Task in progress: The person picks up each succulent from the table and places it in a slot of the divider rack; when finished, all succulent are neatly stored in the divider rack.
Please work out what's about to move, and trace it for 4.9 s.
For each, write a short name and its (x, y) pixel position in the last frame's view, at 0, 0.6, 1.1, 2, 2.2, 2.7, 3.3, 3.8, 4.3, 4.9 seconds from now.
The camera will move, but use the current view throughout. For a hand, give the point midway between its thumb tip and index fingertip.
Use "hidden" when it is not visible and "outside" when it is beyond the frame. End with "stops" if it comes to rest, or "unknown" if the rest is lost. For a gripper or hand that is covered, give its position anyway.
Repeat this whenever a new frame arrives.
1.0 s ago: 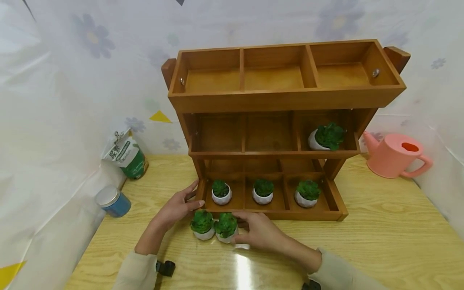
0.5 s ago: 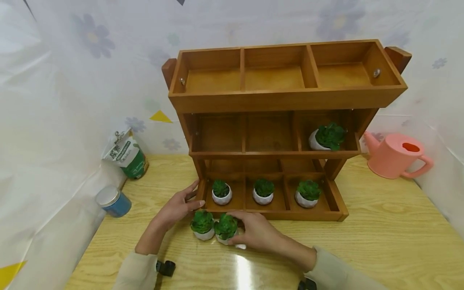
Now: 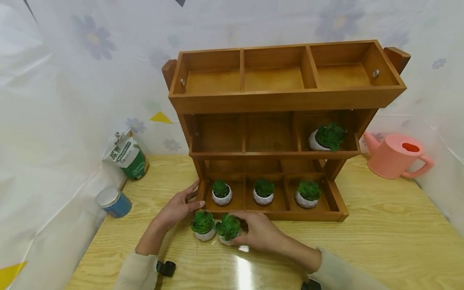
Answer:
green succulent in white pot: (228, 230) (241, 213) (257, 187) (271, 133) (271, 128) (268, 129) (273, 137) stops
right hand: (228, 230) (242, 214) (260, 188) (274, 132) (275, 127) (270, 127) (272, 133) (278, 141) (274, 170) (233, 216)

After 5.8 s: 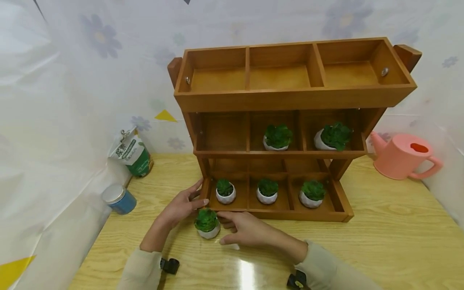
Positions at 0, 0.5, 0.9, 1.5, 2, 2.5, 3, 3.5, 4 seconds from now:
green succulent in white pot: (207, 224) (205, 228) (205, 228) (204, 231) (206, 228) (210, 216) (214, 195) (218, 164) (223, 135)
right hand: (218, 226) (216, 227) (209, 226) (205, 230) (206, 227) (211, 215) (215, 195) (220, 164) (226, 136)

